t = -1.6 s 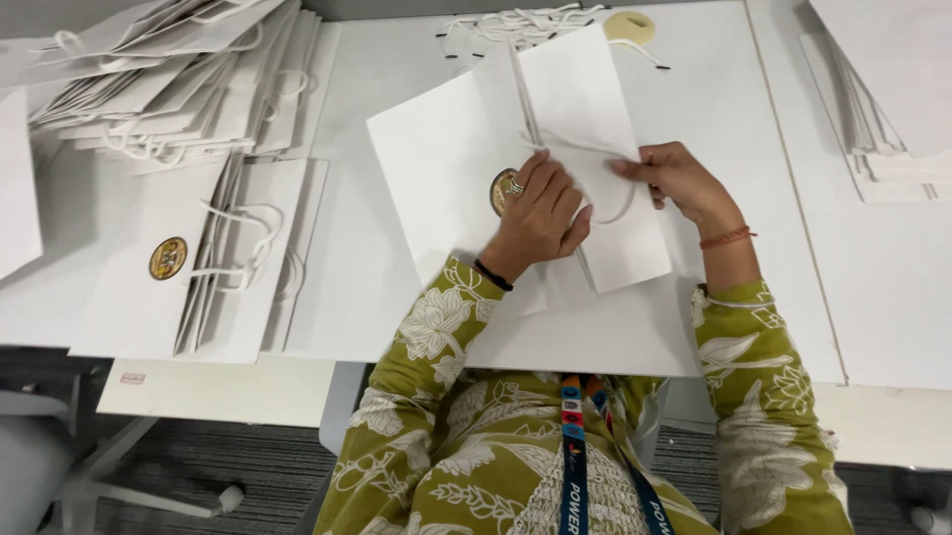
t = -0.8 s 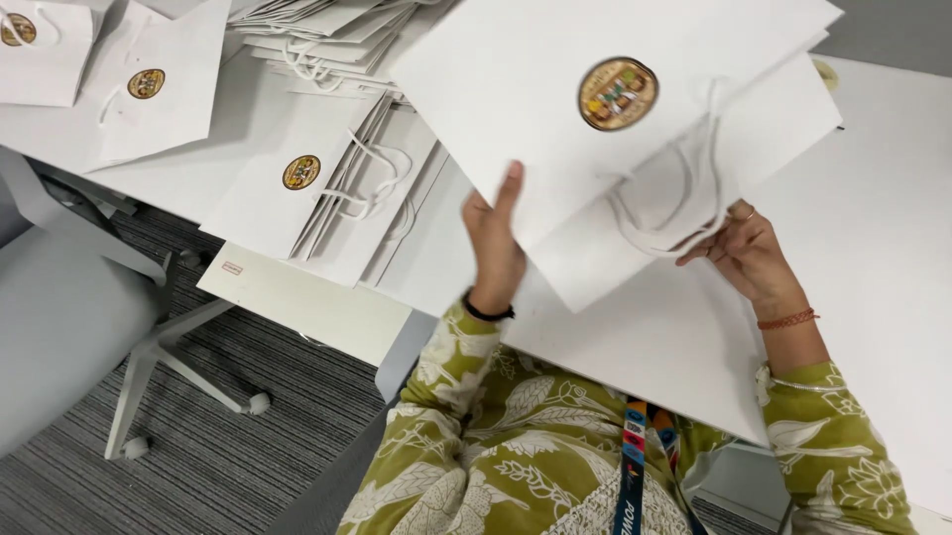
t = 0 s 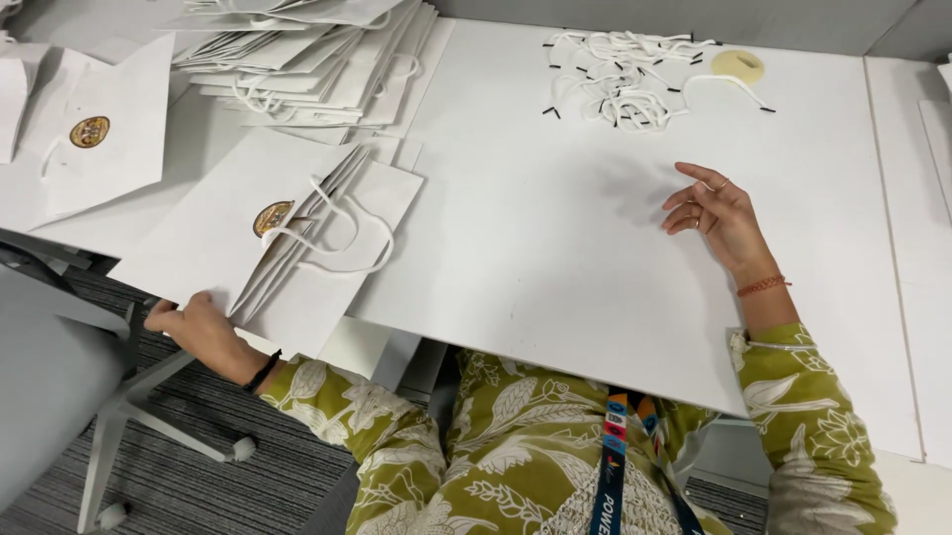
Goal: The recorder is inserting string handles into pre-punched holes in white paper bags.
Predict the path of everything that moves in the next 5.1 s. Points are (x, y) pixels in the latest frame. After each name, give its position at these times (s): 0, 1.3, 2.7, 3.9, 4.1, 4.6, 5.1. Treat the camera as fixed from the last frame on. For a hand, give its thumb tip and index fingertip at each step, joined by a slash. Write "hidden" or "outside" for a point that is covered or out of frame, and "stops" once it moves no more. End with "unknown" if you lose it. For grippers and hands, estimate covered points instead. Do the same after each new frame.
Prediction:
white paper bag with logo and handles: (268, 230) (290, 199) stops
white paper bag with round logo: hidden outside (634, 234) (632, 263) (639, 265) (677, 246) (700, 270)
white string handle with black tips: (724, 80) (724, 80) (724, 80) (743, 113) (792, 101) (801, 185) (772, 245)
left hand: (200, 297)/(176, 303) (616, 253)/(598, 185) (532, 139)/(519, 126) (582, 266)/(580, 208) (589, 266)/(583, 212) (613, 243)/(600, 243) (641, 211)/(657, 208)
right hand: (698, 182)/(676, 169) (942, 234)/outside (751, 246)/(759, 256) (775, 139)/(762, 139) (799, 91)/(793, 76) (824, 130)/(813, 129) (680, 223)/(677, 218)

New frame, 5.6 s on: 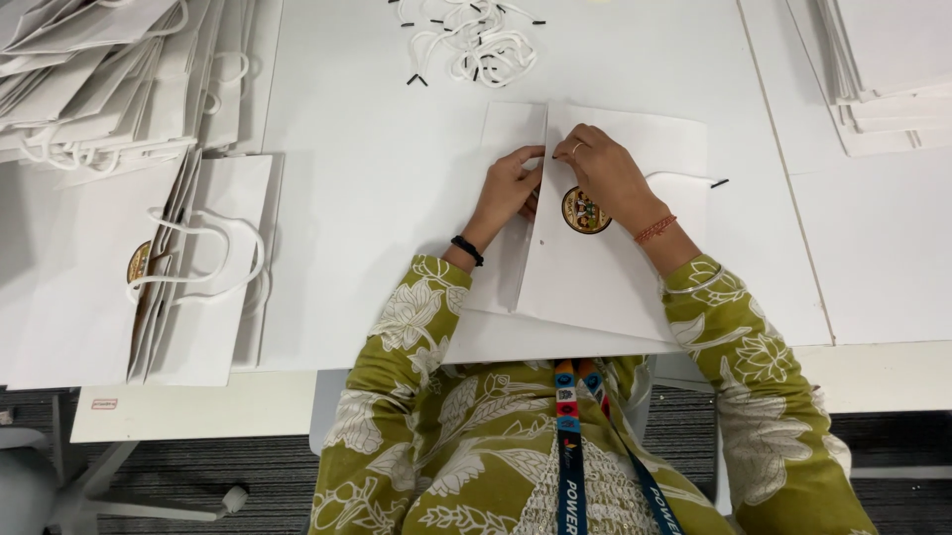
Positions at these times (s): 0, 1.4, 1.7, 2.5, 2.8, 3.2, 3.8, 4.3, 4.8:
white paper bag with round logo: (588, 220) (575, 190) (553, 160) (555, 162) (552, 161) (551, 163) (546, 174) (551, 165) (560, 159)
white string handle with black tips: (654, 175) (626, 107) (594, 122) (568, 127) (554, 129) (552, 132) (551, 157) (600, 117) (508, 127)
left hand: (545, 165)/(549, 153) (523, 170)/(505, 178) (519, 178)/(509, 151) (520, 198)/(519, 190) (516, 205)/(525, 189) (514, 206)/(519, 196) (510, 215)/(494, 228) (515, 186)/(510, 200) (512, 191)/(529, 168)
right hand: (565, 159)/(560, 157) (733, 94)/(729, 89) (688, 124)/(677, 118) (606, 171)/(608, 163) (546, 197)/(540, 186) (530, 201)/(525, 198) (552, 181)/(548, 172) (627, 102)/(621, 103) (631, 111)/(637, 105)

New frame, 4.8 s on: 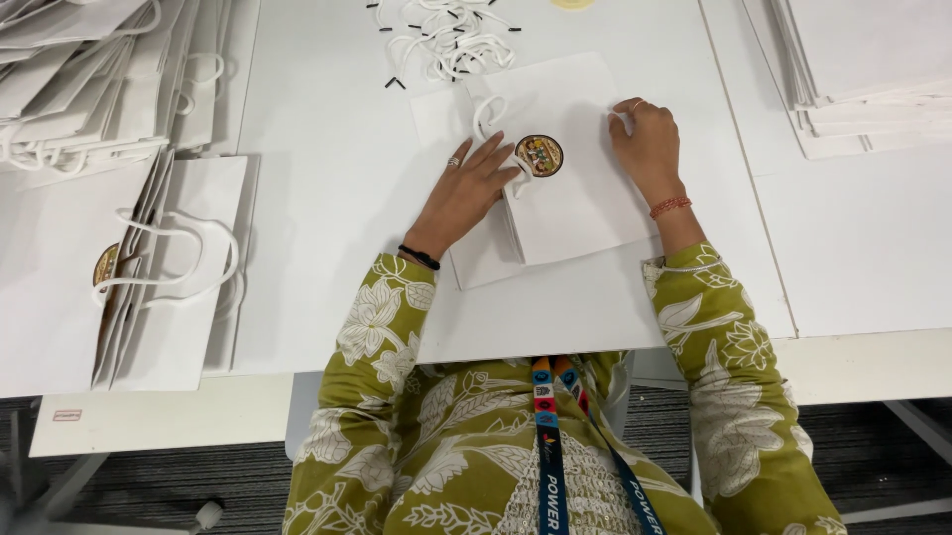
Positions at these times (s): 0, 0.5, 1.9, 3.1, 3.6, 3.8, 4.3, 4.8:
white paper bag with round logo: (544, 163) (543, 205) (531, 202) (530, 240) (529, 238) (530, 235) (516, 243) (517, 250)
white string handle with black tips: (494, 131) (540, 205) (519, 198) (533, 231) (543, 236) (546, 232) (524, 236) (523, 239)
white string handle with black tips: hidden hidden hidden hidden (516, 62) (577, 49) (647, 89) (615, 193)
left hand: (498, 194)/(514, 172) (529, 240)/(537, 185) (510, 214)/(498, 191) (499, 250)/(495, 236) (513, 276)/(516, 232) (519, 263)/(514, 240) (505, 252)/(492, 252) (505, 253)/(495, 251)
right hand: (613, 118)/(618, 112) (609, 126)/(610, 127) (645, 111)/(647, 113) (547, 123)/(536, 109) (536, 78)/(527, 84) (602, 16)/(599, 7) (673, 17)/(667, 6) (597, 146)/(592, 133)

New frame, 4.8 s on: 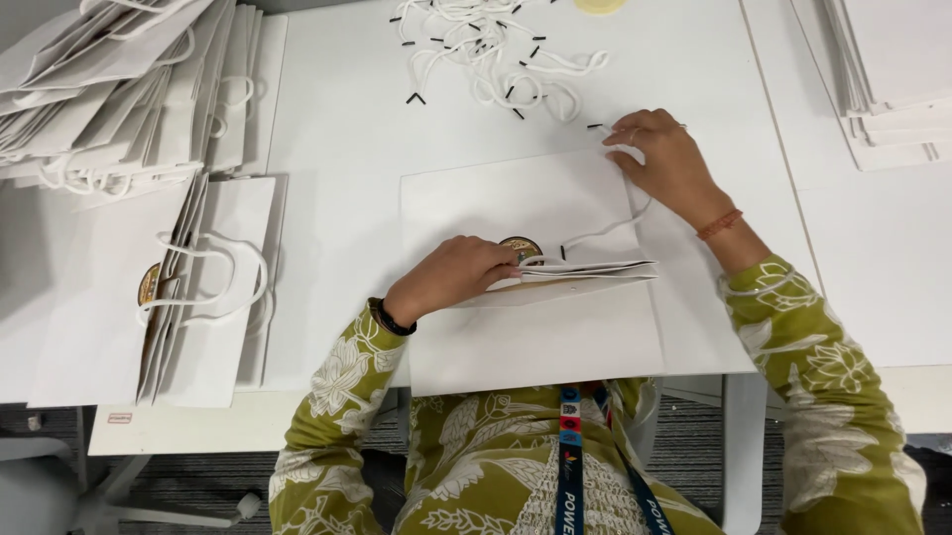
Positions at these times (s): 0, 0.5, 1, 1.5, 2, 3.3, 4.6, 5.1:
white paper bag with round logo: (530, 270) (525, 287) (511, 245) (520, 231) (515, 237) (512, 233) (497, 235) (528, 239)
white string handle with black tips: (535, 260) (515, 206) (496, 155) (496, 179) (520, 201) (523, 210) hidden hidden
white string handle with black tips: (632, 208) (644, 203) (630, 127) (564, 232) (556, 241) (539, 255) (538, 239) (582, 174)
left hand: (517, 275)/(508, 271) (504, 281)/(512, 277) (462, 209)/(471, 215) (502, 216)/(506, 212) (506, 278)/(503, 262) (511, 279)/(502, 271) (515, 234)/(527, 194) (515, 221)/(523, 204)
right hand: (612, 161)/(607, 149) (638, 128)/(638, 131) (645, 110)/(646, 95) (540, 247)/(535, 242) (538, 259)/(535, 252) (525, 269)/(533, 258) (521, 271)/(529, 253) (553, 234)/(560, 232)

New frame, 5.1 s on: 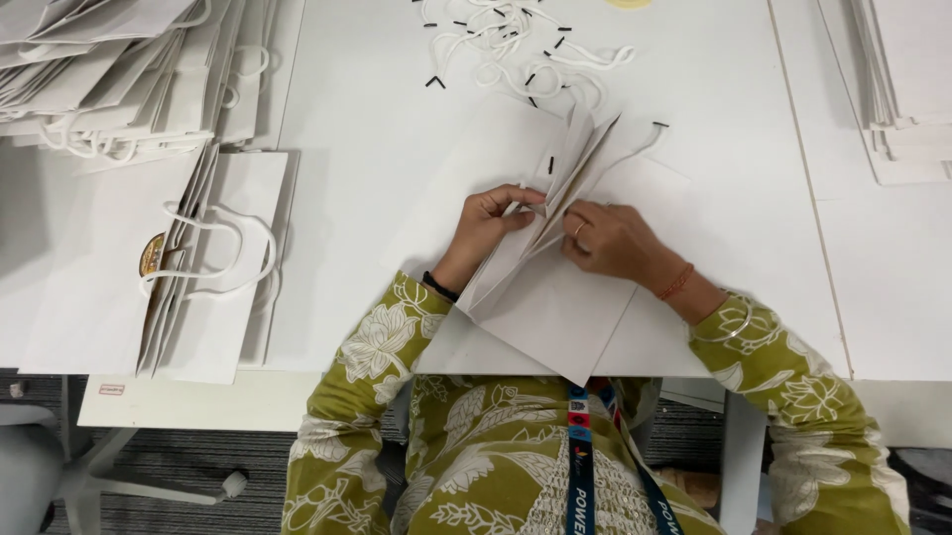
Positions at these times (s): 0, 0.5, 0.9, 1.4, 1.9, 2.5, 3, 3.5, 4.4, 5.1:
white paper bag with round logo: (543, 238) (545, 240) (575, 255) (576, 254) (569, 256) (566, 245) (552, 255) (546, 263) stops
white string handle with black tips: hidden hidden (540, 208) (561, 207) (594, 219) (543, 186) stops
white string handle with black tips: (602, 175) (642, 212) (614, 200) (641, 205) (643, 203) (619, 235) (607, 262) stops
left hand: (530, 219)/(540, 202) (542, 233)/(560, 228) (543, 241)/(526, 235) (557, 252)/(597, 257) (596, 283)/(610, 265) (560, 221)/(577, 213) (583, 214)/(585, 197) (568, 215)/(581, 190) (565, 212)/(577, 195) (566, 217)/(581, 199)
right hand: (569, 235)/(576, 233) (701, 121)/(691, 120) (699, 149)/(690, 146) (671, 158)/(688, 156) (680, 138)/(684, 138) (651, 158)/(644, 148) (603, 192)/(603, 187) (594, 190)/(578, 170) (597, 190)/(580, 189) (611, 191)/(577, 188)

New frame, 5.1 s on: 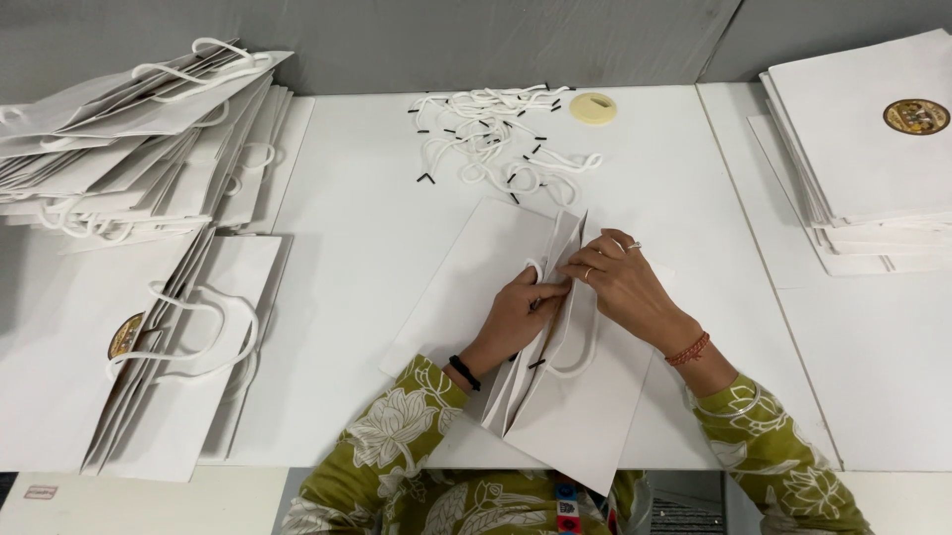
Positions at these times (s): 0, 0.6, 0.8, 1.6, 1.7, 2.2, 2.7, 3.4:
white paper bag with round logo: (535, 339) (537, 338) (536, 339) (511, 327) (509, 328) (531, 368) (556, 243) (492, 223)
white string handle with black tips: (533, 266) (528, 266) (527, 265) (544, 273) (578, 291) (646, 411) (547, 273) (527, 272)
white string handle with black tips: (589, 345) (585, 334) (581, 332) (591, 285) (599, 264) (662, 396) (672, 273) (628, 269)
left hand: (556, 299)/(569, 283) (551, 298)/(565, 281) (548, 297)/(562, 280) (580, 324)/(588, 262) (613, 347)/(601, 252) outside (598, 371)/(548, 291) (444, 298)/(451, 302)
right hand: (596, 277)/(566, 273) (609, 249)/(593, 232) (578, 276)/(581, 268) (607, 266)/(592, 252) (608, 262)/(598, 229) (556, 269)/(564, 218) (678, 204)/(669, 182) (638, 219)/(629, 233)

